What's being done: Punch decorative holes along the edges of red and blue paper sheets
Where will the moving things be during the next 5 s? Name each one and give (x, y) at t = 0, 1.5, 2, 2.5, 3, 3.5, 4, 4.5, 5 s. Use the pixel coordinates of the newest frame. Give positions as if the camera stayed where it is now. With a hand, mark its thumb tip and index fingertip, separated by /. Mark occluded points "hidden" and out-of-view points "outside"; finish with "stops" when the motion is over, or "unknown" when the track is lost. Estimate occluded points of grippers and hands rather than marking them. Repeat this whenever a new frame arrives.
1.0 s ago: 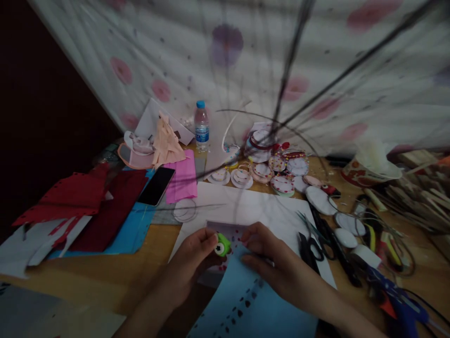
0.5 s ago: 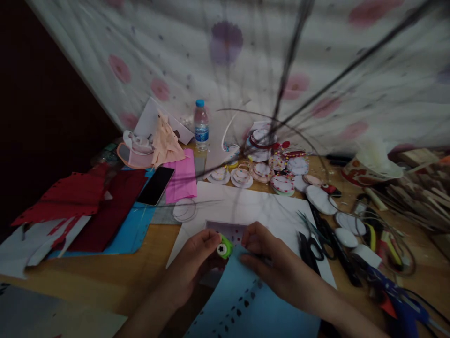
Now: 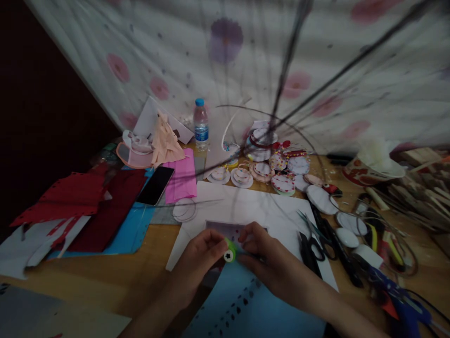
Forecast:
small green craft punch: (230, 252) (225, 255) (228, 254) (227, 250) (221, 242) (225, 241) (226, 252) (228, 256) (232, 258)
blue paper sheet with punched holes: (255, 305) (258, 303) (264, 305) (265, 307) (272, 303) (265, 301) stops
left hand: (231, 240)/(226, 245) (229, 267)/(226, 243) (232, 263)/(235, 242) (231, 260)/(238, 243) (222, 251)/(232, 233) (225, 239)/(230, 235) (231, 266)/(230, 246) (238, 274)/(236, 252) (243, 274)/(240, 247)
right hand: (240, 255)/(241, 248) (243, 255)/(238, 264) (234, 277)/(224, 242) (231, 267)/(221, 247) (255, 253)/(257, 265) (259, 248)/(257, 260) (254, 248)/(252, 256) (250, 250)/(247, 259) (250, 250)/(247, 258)

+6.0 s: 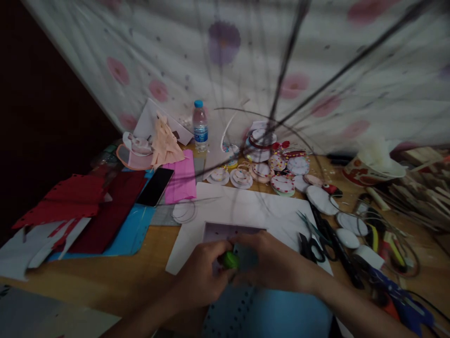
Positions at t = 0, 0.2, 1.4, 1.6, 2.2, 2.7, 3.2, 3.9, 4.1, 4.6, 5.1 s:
small green craft punch: (229, 260) (228, 260) (222, 248) (222, 249) (222, 247) (226, 253) (227, 256) (226, 255) (228, 257) (232, 259) (230, 255)
blue paper sheet with punched holes: (266, 310) (265, 311) (255, 299) (254, 299) (254, 297) (266, 302) (266, 302) (265, 303) (267, 301) (270, 307) (271, 302)
left hand: (231, 270)/(238, 268) (229, 269)/(235, 271) (225, 246)/(231, 240) (224, 246)/(231, 241) (221, 244)/(229, 239) (234, 269)/(235, 244) (236, 274)/(235, 247) (234, 268)/(234, 252) (234, 268)/(235, 255) (232, 271)/(239, 261) (235, 269)/(239, 251)
right hand: (239, 281)/(229, 262) (237, 277)/(225, 262) (254, 249)/(267, 266) (254, 249)/(268, 265) (252, 247)/(266, 260) (249, 251)/(263, 265) (248, 253)/(253, 265) (247, 254)/(247, 263) (248, 263)/(243, 253) (246, 282)/(233, 259) (253, 268)/(238, 246)

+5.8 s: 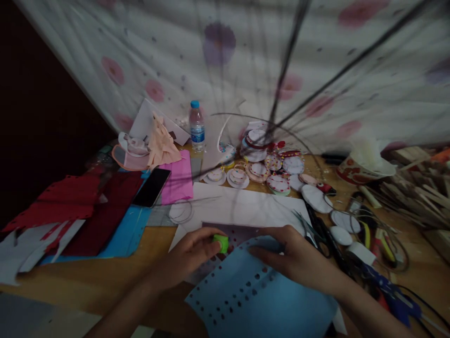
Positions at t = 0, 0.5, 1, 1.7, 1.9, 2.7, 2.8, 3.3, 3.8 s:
small green craft punch: (221, 244) (223, 252) (225, 262) (224, 263) (226, 263) (229, 255) (226, 253) (215, 233) hidden
blue paper sheet with punched holes: (263, 296) (260, 297) (262, 299) (263, 300) (267, 311) (267, 304) (267, 303) (262, 295) (226, 305)
left hand: (223, 242)/(228, 240) (227, 266)/(230, 248) (232, 279)/(234, 262) (231, 275)/(231, 268) (230, 274)/(233, 264) (234, 269)/(238, 258) (233, 266)/(235, 255) (222, 242)/(223, 232) unknown
right hand: (252, 248)/(256, 257) (250, 248)/(251, 256) (245, 255)/(237, 257) (245, 256)/(238, 247) (239, 276)/(229, 233) (250, 264)/(241, 251) (255, 257)/(247, 252) (270, 237)/(268, 240) (257, 285)/(253, 287)

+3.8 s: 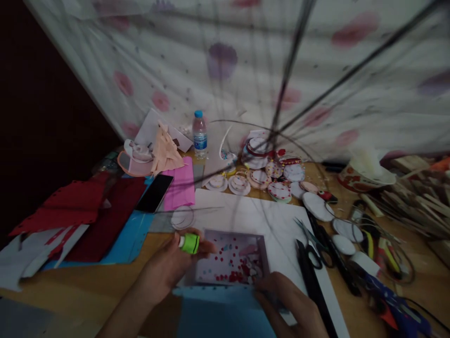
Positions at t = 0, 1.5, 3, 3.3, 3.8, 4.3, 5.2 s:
small green craft punch: hidden (250, 244) (238, 244) (238, 246) (239, 250) (241, 258) (238, 257)
blue paper sheet with punched holes: (229, 315) (238, 307) (239, 296) (239, 299) (240, 301) (239, 304) (239, 313)
right hand: (259, 294)/(256, 295) (255, 248)/(249, 231) (238, 241)/(230, 236) (237, 241)/(230, 238) (238, 252)/(231, 246) (247, 276)/(237, 257) (242, 272)/(233, 261)

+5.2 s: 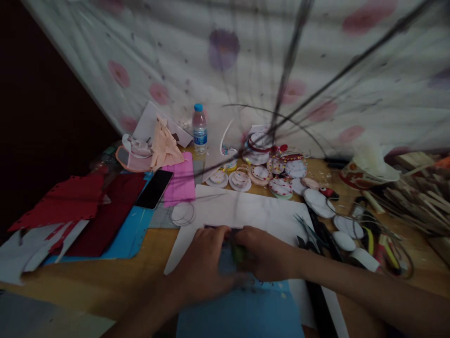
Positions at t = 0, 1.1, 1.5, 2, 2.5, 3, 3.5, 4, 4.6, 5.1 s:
small green craft punch: (238, 253) (241, 245) (265, 235) (269, 239) (273, 242) (275, 245) (273, 222) stops
blue paper sheet with punched holes: (239, 308) (237, 299) (232, 305) (237, 324) (237, 284) (228, 282) (229, 290) (243, 293) (262, 298) (245, 265)
shallow white box of confetti: (229, 239) (229, 239) (229, 239) (240, 246) (237, 217) (235, 199) stops
left hand: (244, 273)/(236, 241) (225, 260)/(226, 257) (214, 271)/(214, 273) (202, 291)/(201, 300) (204, 242)/(201, 246) (196, 248)/(194, 254) (195, 257)/(191, 261) (190, 257)/(205, 242) (205, 248)/(211, 234) (204, 209)/(211, 201)
right hand: (242, 268)/(233, 257) (241, 255)/(240, 251) (263, 239)/(256, 233) unknown

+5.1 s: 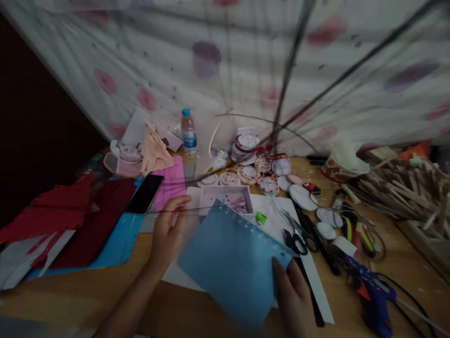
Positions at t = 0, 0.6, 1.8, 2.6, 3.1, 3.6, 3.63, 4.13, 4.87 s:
blue paper sheet with punched holes: (236, 261) (215, 271) (221, 279) (224, 281) stops
black utility knife: (302, 277) (302, 277) (251, 230) (267, 246) (264, 257) (253, 252) (252, 252) (249, 253) (253, 281)
left hand: (194, 209)/(200, 201) (237, 307)/(244, 279) (239, 293)/(246, 248) (246, 283)/(248, 246) (238, 259)/(233, 229) (231, 252)/(229, 223) stops
right hand: (275, 259)/(273, 256) (292, 297)/(296, 285) (249, 234)/(257, 224) (263, 241)/(256, 229) (242, 238)/(246, 227) (237, 238)/(237, 227) (237, 238)/(236, 227) (235, 238)/(233, 228) (239, 257)/(232, 243)

